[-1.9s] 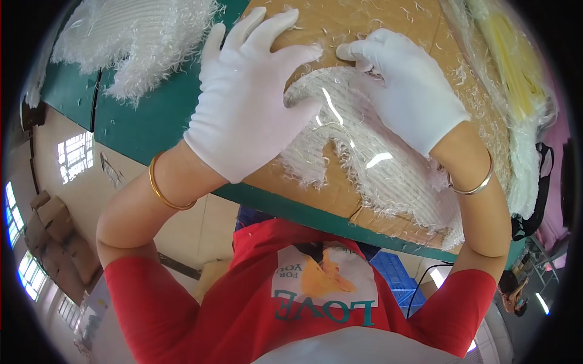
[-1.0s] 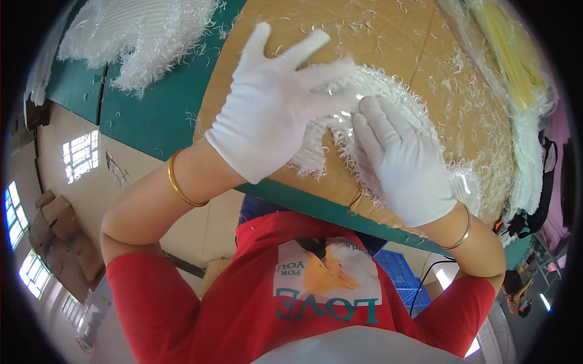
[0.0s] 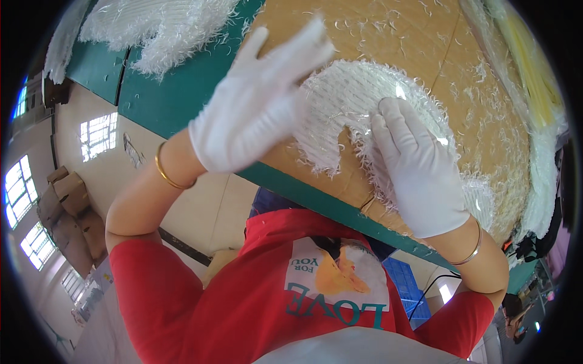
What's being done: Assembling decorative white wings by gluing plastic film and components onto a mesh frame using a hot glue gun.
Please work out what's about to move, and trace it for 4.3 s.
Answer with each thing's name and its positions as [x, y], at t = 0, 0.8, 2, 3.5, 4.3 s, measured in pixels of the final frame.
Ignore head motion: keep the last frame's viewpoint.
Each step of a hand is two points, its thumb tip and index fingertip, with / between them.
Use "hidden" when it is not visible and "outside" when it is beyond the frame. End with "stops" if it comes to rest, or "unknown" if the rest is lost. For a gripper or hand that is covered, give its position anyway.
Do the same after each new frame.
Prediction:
white fuzzy wing with clear plastic film: [410, 139] [408, 141] [409, 143] [413, 152] [412, 149]
left hand: [309, 127]/[318, 41] [253, 120]/[225, 45] [306, 152]/[310, 155] [263, 143]/[300, 131] [347, 123]/[364, 101]
right hand: [381, 148]/[376, 114] [399, 144]/[386, 114] [338, 168]/[336, 143] [333, 164]/[336, 144] [377, 188]/[390, 174]

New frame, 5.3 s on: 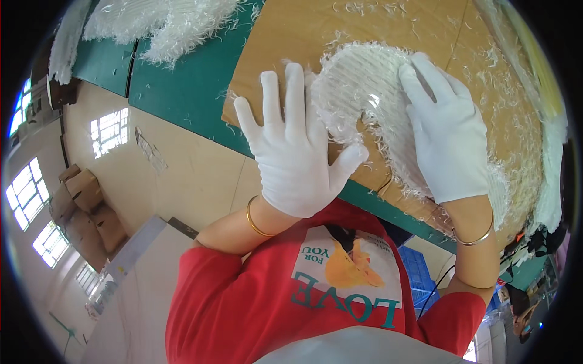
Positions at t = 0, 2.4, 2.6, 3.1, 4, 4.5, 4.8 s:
white fuzzy wing with clear plastic film: [410, 123] [416, 148] [415, 147] [422, 147] [415, 115] [413, 117] [416, 122]
left hand: [345, 139]/[311, 76] [328, 137]/[320, 129] [326, 141]/[321, 134] [328, 161]/[359, 127] [312, 134]/[308, 114] [305, 145]/[315, 119] [304, 146]/[320, 120]
right hand: [420, 105]/[408, 71] [370, 104]/[368, 95] [366, 102]/[364, 94] [358, 96]/[359, 88] [374, 121]/[391, 85] [375, 97]/[384, 87] [405, 80]/[424, 53]

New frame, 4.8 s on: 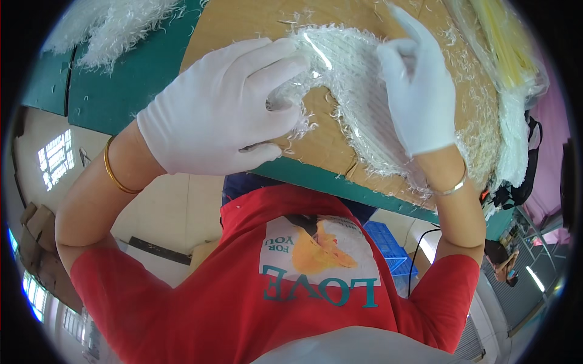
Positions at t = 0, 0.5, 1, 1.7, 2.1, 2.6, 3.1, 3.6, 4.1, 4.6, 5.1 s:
white fuzzy wing with clear plastic film: [375, 105] [389, 113] [393, 126] [397, 88] [411, 88] [496, 96] [546, 135] hidden hidden hidden hidden
left hand: [261, 141]/[277, 112] [315, 97]/[360, 84] [301, 205]/[347, 165] [345, 104]/[343, 59] [350, 78]/[345, 70] [438, 119]/[473, 99] unknown
right hand: [363, 64]/[383, 37] [349, 153]/[382, 105] [418, 101]/[444, 78] [421, 88]/[425, 65] [433, 84]/[443, 70] [498, 112]/[509, 81] unknown

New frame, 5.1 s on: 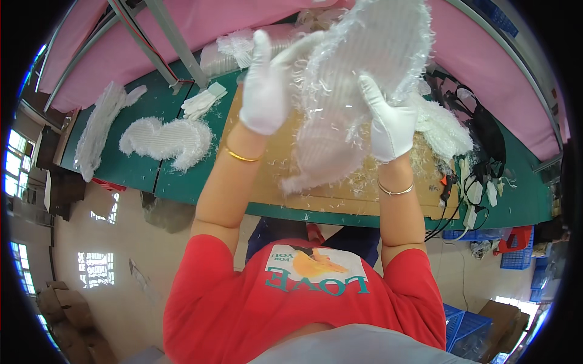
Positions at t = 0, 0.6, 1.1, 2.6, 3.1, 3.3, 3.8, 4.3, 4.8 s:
white fuzzy wing with clear plastic film: [344, 82] [352, 85] [355, 88] [351, 78] [346, 92] [346, 94] [350, 99] [344, 116] [336, 119]
left hand: [277, 38]/[318, 52] [311, 87]/[312, 81] [293, 63]/[307, 75] [324, 109]/[331, 91] [325, 78]/[326, 76] [333, 75]/[332, 85] [307, 133]/[320, 125] [309, 129]/[319, 127] [305, 132]/[305, 126]
right hand: [356, 81]/[361, 67] [366, 83]/[371, 75] [375, 81]/[377, 73] [348, 93]/[357, 82] [350, 78]/[350, 85] [352, 76]/[353, 97] [354, 76]/[360, 99] [349, 97]/[356, 118] [341, 106]/[351, 119]

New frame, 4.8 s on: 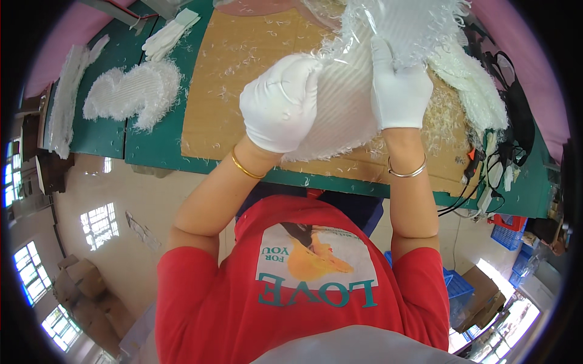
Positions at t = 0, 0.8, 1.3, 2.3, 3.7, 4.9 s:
white fuzzy wing with clear plastic film: [360, 55] [357, 57] [358, 61] [332, 98] [325, 96] [322, 98]
left hand: [309, 71]/[309, 62] [321, 52]/[337, 56] [344, 80]/[341, 91] [315, 110]/[305, 110] [305, 98]/[288, 103] [308, 100]/[299, 114]
right hand: [369, 38]/[380, 57] [370, 46]/[374, 64] [366, 54]/[374, 53] [336, 110]/[329, 83] [330, 108]/[325, 84] [329, 109]/[322, 83]

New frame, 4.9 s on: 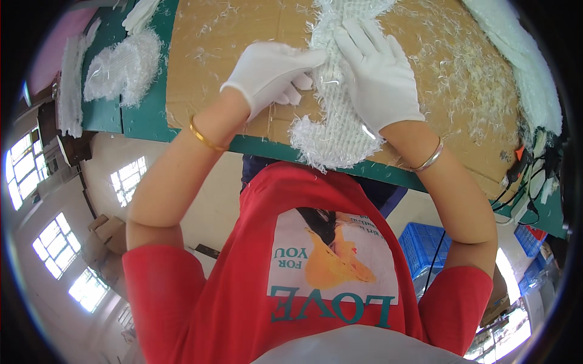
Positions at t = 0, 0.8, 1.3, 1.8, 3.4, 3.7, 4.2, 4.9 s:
white fuzzy wing with clear plastic film: [339, 50] [334, 53] [336, 52] [330, 61] [332, 68] [333, 60] [332, 50] [353, 65]
left hand: [316, 54]/[308, 70] [320, 68]/[300, 53] [313, 59]/[287, 74] [315, 55]/[305, 55] [322, 118]/[305, 116] [314, 124]/[316, 119] [360, 182]/[359, 156] [323, 115]/[305, 109]
right hand: [349, 65]/[337, 31] [345, 68]/[337, 25] [342, 64]/[336, 27] [337, 66]/[333, 27] [337, 57]/[328, 22] [337, 56]/[330, 22] [335, 54]/[329, 21] [336, 158]/[349, 114]

